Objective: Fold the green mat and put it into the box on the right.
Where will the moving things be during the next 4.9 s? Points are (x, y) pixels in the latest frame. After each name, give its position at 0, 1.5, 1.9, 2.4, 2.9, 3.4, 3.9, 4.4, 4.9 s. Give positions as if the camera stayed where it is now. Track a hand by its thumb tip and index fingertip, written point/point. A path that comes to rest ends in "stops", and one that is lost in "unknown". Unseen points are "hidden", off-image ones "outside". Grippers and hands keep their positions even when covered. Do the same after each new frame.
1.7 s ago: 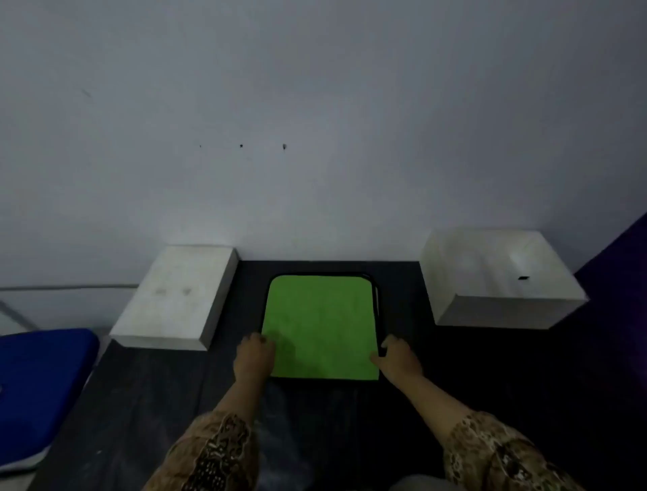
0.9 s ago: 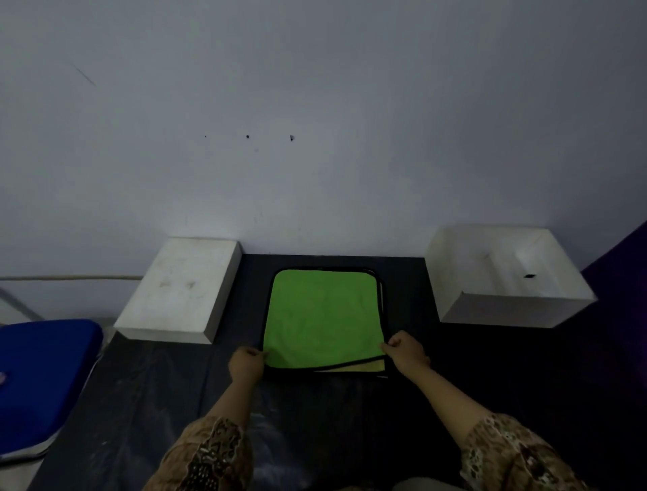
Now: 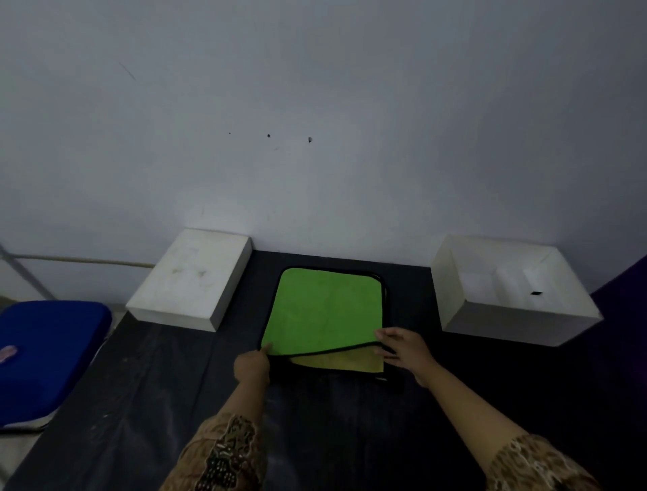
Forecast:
green mat with grey back: (327, 312) (398, 428) (395, 418) (390, 418) (406, 431) (412, 442) (387, 440) (390, 437) (397, 439)
left hand: (260, 346)/(255, 349) (343, 403)/(338, 395) (339, 374)/(331, 368) (365, 434)/(357, 402) (384, 450)/(373, 419) (417, 395)/(443, 425) (362, 438)/(363, 446) (379, 442)/(367, 434) (391, 407)/(388, 429)
right hand: (377, 335)/(374, 333) (464, 417)/(471, 420) (452, 395)/(457, 389) (417, 434)/(425, 404) (466, 455)/(479, 447) (446, 449)/(433, 434) (403, 463)/(421, 445) (401, 474)/(424, 452) (401, 459)/(410, 422)

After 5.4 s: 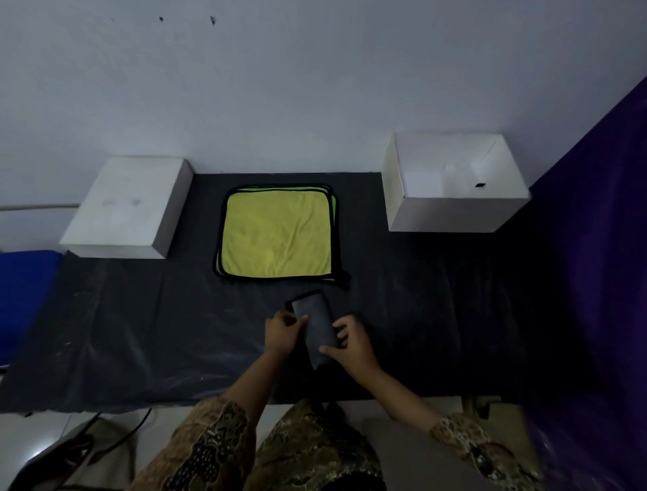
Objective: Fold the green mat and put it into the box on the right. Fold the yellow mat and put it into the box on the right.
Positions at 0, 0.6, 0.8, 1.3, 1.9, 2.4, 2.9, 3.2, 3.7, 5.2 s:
green mat with grey back: (316, 329) (344, 302) (378, 269) (486, 159) (484, 173) (481, 187) (480, 180) stops
yellow mat with grey back: (277, 234) (277, 234) (277, 234) (277, 234) (277, 234) (277, 234) (277, 234) (277, 234) (277, 234) (322, 293)
left hand: (309, 318)/(297, 328) (338, 278)/(330, 300) (369, 244)/(355, 259) (479, 150)/(475, 159) (471, 172)/(473, 178) (472, 184)/(454, 187) (435, 127)/(434, 134) (315, 163)/(317, 168) (235, 265)/(212, 269) (286, 351)/(272, 339)
right hand: (322, 351)/(333, 332) (342, 319)/(346, 302) (377, 283)/(381, 271) (490, 170)/(494, 165) (512, 157)/(504, 155) (512, 156)/(507, 158) (471, 141)/(466, 141) (376, 184)/(370, 184) (321, 263)/(334, 254) (397, 335)/(413, 326)

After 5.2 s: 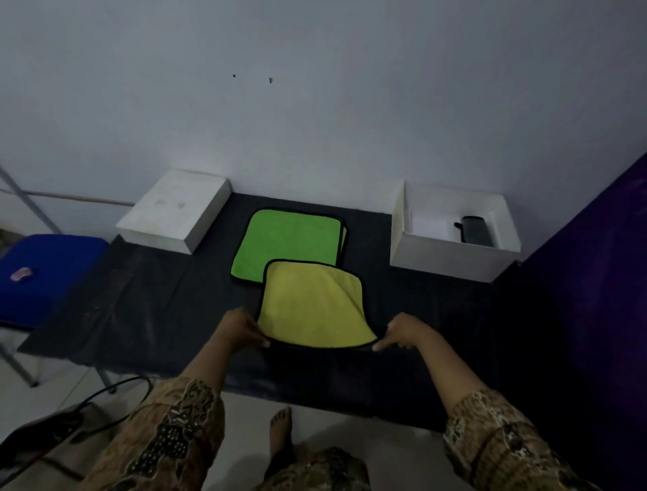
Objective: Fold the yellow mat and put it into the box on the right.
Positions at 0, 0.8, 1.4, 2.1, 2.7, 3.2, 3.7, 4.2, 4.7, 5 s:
yellow mat with grey back: (314, 306) (323, 337) (324, 337) (330, 338) (335, 346) (319, 345) (328, 340) (319, 340) (313, 344) (326, 342)
left hand: (270, 346)/(261, 335) (276, 309)/(277, 305) (309, 335)/(309, 316) (354, 337)/(348, 345) (360, 334)/(358, 342) (299, 332)/(293, 325) (319, 335)/(317, 339) (326, 317)/(315, 326) (302, 331)/(292, 327) (316, 332)/(314, 324)
right hand: (371, 351)/(390, 349) (375, 315)/(383, 323) (332, 340)/(336, 316) (379, 354)/(394, 352) (407, 334)/(369, 346) (326, 365)/(338, 349) (346, 352)/(361, 344) (320, 368)/(315, 338) (314, 365)/(327, 341) (328, 356)/(334, 332)

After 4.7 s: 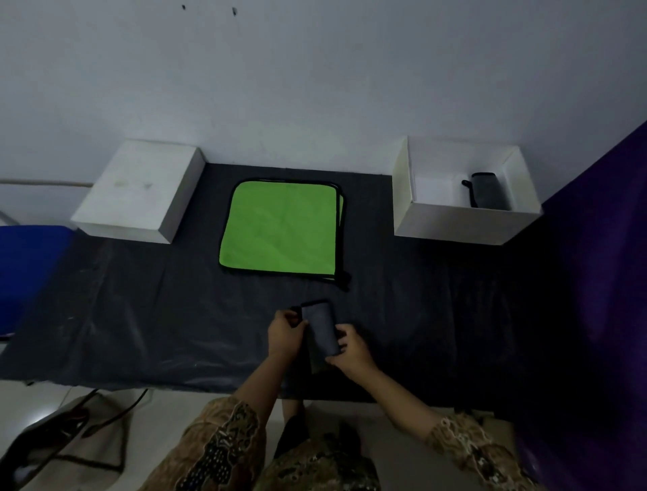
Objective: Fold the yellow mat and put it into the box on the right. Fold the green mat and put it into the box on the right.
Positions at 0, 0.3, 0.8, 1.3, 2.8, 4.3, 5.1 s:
yellow mat with grey back: (319, 334) (333, 332) (403, 254) (472, 168) (446, 195) stops
green mat with grey back: (281, 228) (281, 228) (281, 228) (281, 228) (281, 228) (279, 210) (338, 330)
left hand: (306, 323)/(295, 319) (321, 321)/(319, 314) (398, 232)/(395, 245) (457, 171)/(458, 165) (374, 144)/(377, 142) (228, 212)/(226, 212) (277, 382)/(260, 367)
right hand: (324, 359)/(335, 330) (338, 349)/(341, 320) (412, 236)/(411, 243) (493, 153)/(488, 162) (421, 154)/(412, 158) (315, 230)/(326, 213) (408, 385)/(420, 377)

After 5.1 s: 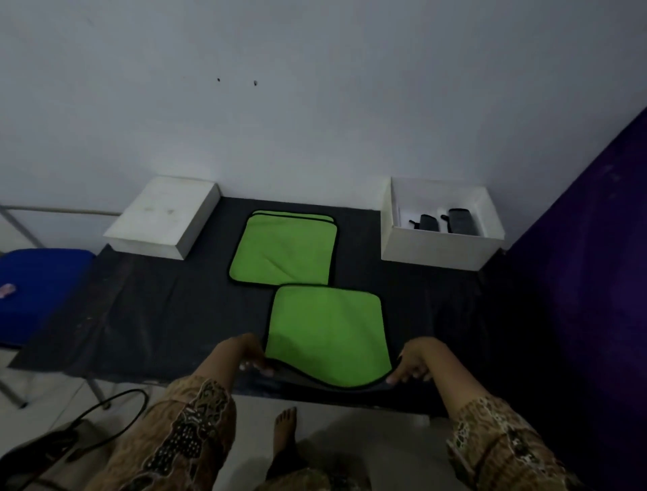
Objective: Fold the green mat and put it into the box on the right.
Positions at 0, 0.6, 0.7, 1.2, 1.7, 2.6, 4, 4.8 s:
green mat with grey back: (328, 335) (330, 326) (329, 323) (328, 324) (328, 326) (328, 338) (312, 342) (380, 236)
left hand: (269, 377)/(255, 367) (282, 305)/(278, 300) (282, 303)/(278, 300) (313, 333)/(309, 316) (321, 330)/(315, 325) (320, 329)/(322, 332) (304, 333)/(294, 337) (375, 224)/(365, 241)
right hand: (389, 383)/(401, 378) (385, 308)/(387, 309) (384, 305)/(385, 305) (333, 336)/(335, 313) (369, 345)/(390, 334) (356, 338)/(352, 341) (319, 360)/(318, 339) (380, 237)/(380, 233)

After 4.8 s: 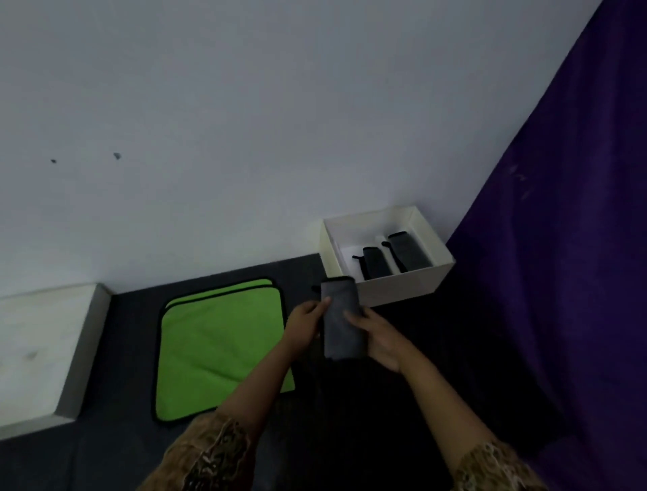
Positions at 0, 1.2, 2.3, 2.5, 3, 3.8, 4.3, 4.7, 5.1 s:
green mat with grey back: (343, 319) (365, 264) (354, 263) stops
green mat with grey back: (220, 352) (220, 352) (220, 352) (220, 352) (223, 349) (253, 361) (324, 451) (319, 437) (314, 421)
left hand: (331, 300)/(325, 323) (351, 262)/(347, 260) (192, 375)/(179, 376) (173, 411)/(143, 423) (157, 404)/(162, 423) (203, 451)/(190, 424) outside (253, 456)/(246, 451) (245, 414)/(237, 409)
right hand: (343, 318)/(338, 308) (363, 266)/(368, 257) (282, 360)/(289, 352) (282, 382)/(295, 367) (284, 384)/(290, 374) (327, 386)/(326, 357) (410, 489)/(417, 468) (382, 399)/(399, 403) (364, 370)/(370, 367)

